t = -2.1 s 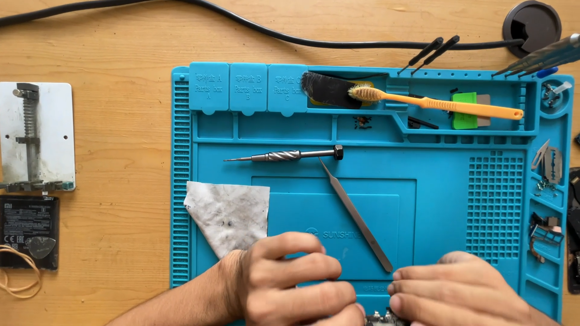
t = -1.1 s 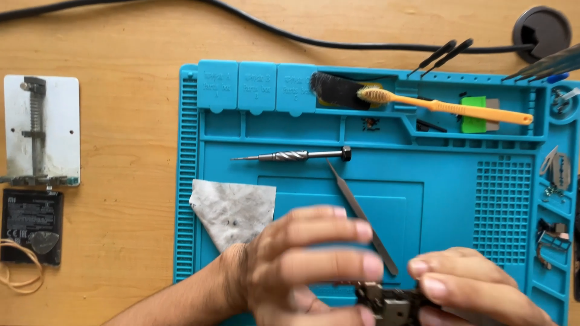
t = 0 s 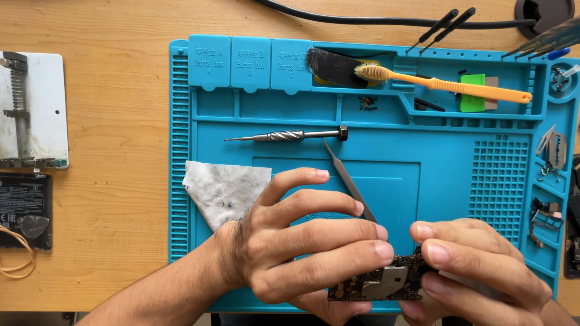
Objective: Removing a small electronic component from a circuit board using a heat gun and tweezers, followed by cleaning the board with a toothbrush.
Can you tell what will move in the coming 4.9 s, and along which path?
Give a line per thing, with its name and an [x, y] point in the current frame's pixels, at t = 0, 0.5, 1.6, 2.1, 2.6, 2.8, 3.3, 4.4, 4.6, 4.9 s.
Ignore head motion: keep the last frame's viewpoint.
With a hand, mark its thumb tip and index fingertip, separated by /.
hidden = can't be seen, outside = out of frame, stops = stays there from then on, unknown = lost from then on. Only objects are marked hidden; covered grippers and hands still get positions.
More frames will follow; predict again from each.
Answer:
small black circuit board: [379, 281] [378, 283] [377, 279] [378, 279] [377, 279] [377, 280] [379, 279] [404, 256] [406, 255] [413, 236]
left hand: [365, 306]/[383, 249] [372, 317]/[376, 235] [367, 313]/[352, 235] [354, 316]/[363, 235] [354, 305]/[359, 234] [353, 305]/[360, 234] [354, 299]/[363, 233] [342, 259]/[387, 250] [354, 261]/[388, 248] [362, 249]/[390, 230]
right hand: [402, 300]/[428, 284] [405, 311]/[419, 271] [414, 316]/[399, 261] [414, 313]/[406, 257] [416, 313]/[405, 255] [415, 314]/[406, 256] [414, 312]/[409, 256] [393, 264]/[433, 285] [398, 273]/[445, 257] [401, 257]/[425, 201]

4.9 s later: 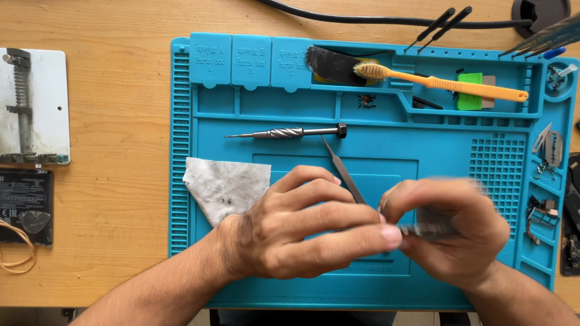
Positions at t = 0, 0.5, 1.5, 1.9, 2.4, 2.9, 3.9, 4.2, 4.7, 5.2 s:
small black circuit board: [410, 231] [385, 216] [380, 213] [379, 212] [314, 139] [323, 135] [318, 128] [317, 128] [321, 125] [305, 111]
orange toothbrush: [440, 83] [440, 83] [440, 83] [440, 83] [440, 83] [465, 82] [419, 120] [429, 114] [416, 120] [381, 134]
left hand: [360, 244]/[386, 225] [369, 229]/[363, 222] [364, 227]/[340, 225] [364, 226]/[358, 217] [321, 149]/[313, 135] [324, 149]/[328, 125] [313, 138]/[319, 111] [317, 138]/[325, 113] [320, 142]/[328, 112] [313, 134]/[305, 88]
right hand: [398, 253]/[422, 197] [396, 236]/[387, 212] [405, 212]/[383, 206] [403, 211]/[381, 211] [431, 118]/[443, 98] [465, 90]/[471, 84] [454, 97]/[448, 94] [472, 90]/[463, 84] [437, 105]/[431, 96] [388, 140]/[389, 124]

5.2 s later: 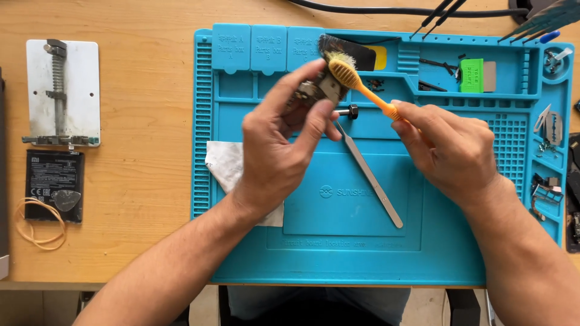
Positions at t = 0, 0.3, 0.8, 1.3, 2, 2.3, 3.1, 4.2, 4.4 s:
small black circuit board: [324, 87] [328, 87] [330, 88] [337, 87] [330, 76] [346, 97] [339, 96] [325, 84] [329, 90]
orange toothbrush: [392, 110] [397, 111] [397, 112] [402, 111] [401, 111] [404, 112] [400, 117] [428, 97] [406, 106]
left hand: [331, 108]/[324, 66] [331, 106]/[325, 62] [332, 106]/[328, 65] [340, 107]/[339, 66] [335, 109]/[333, 66] [343, 113]/[342, 68] [335, 112]/[329, 67] [329, 108]/[323, 64] [329, 107]/[327, 65]
right hand: [397, 121]/[398, 106] [401, 120]/[399, 107] [401, 121]/[398, 109] [407, 119]/[403, 107] [406, 120]/[403, 108] [408, 119]/[406, 107] [402, 124]/[400, 112] [427, 111]/[427, 97] [420, 113]/[420, 96]

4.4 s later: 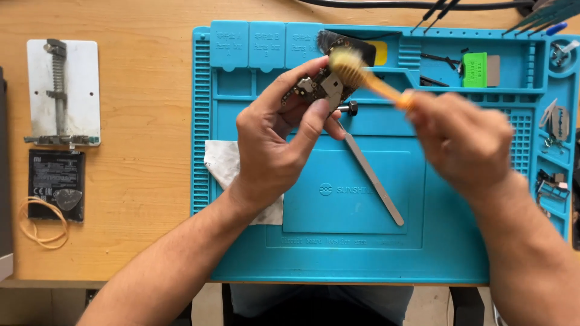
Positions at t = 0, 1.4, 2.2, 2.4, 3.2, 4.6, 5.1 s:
small black circuit board: [326, 86] [330, 91] [328, 87] [339, 103] [369, 157] [355, 139] [368, 192]
orange toothbrush: [406, 101] [408, 103] [408, 109] [441, 73] [409, 110] stops
left hand: [326, 103]/[324, 60] [325, 105]/[325, 62] [326, 103]/[325, 61] [331, 114]/[337, 71] [361, 153]/[358, 144] [354, 146]/[359, 110] [384, 200]/[410, 186]
right hand: [421, 108]/[421, 92] [417, 106]/[419, 91] [420, 107]/[417, 94] [438, 82]/[439, 73] [391, 165]/[400, 155] [425, 139]/[404, 141] [458, 113]/[421, 128]

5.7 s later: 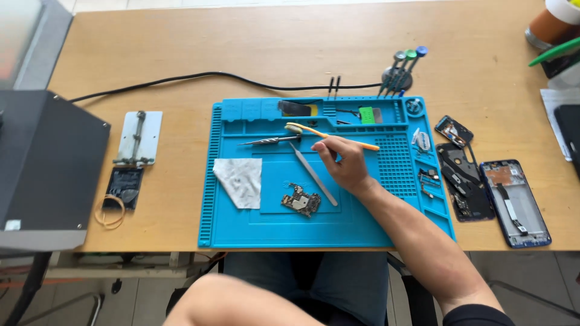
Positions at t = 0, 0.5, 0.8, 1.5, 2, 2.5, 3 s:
right hand: [315, 143]/[315, 154] [305, 159]/[305, 166] [304, 160]/[304, 166] [318, 175]/[317, 165] [484, 206]/[493, 195] [463, 190]/[469, 182] [488, 189]/[496, 182]

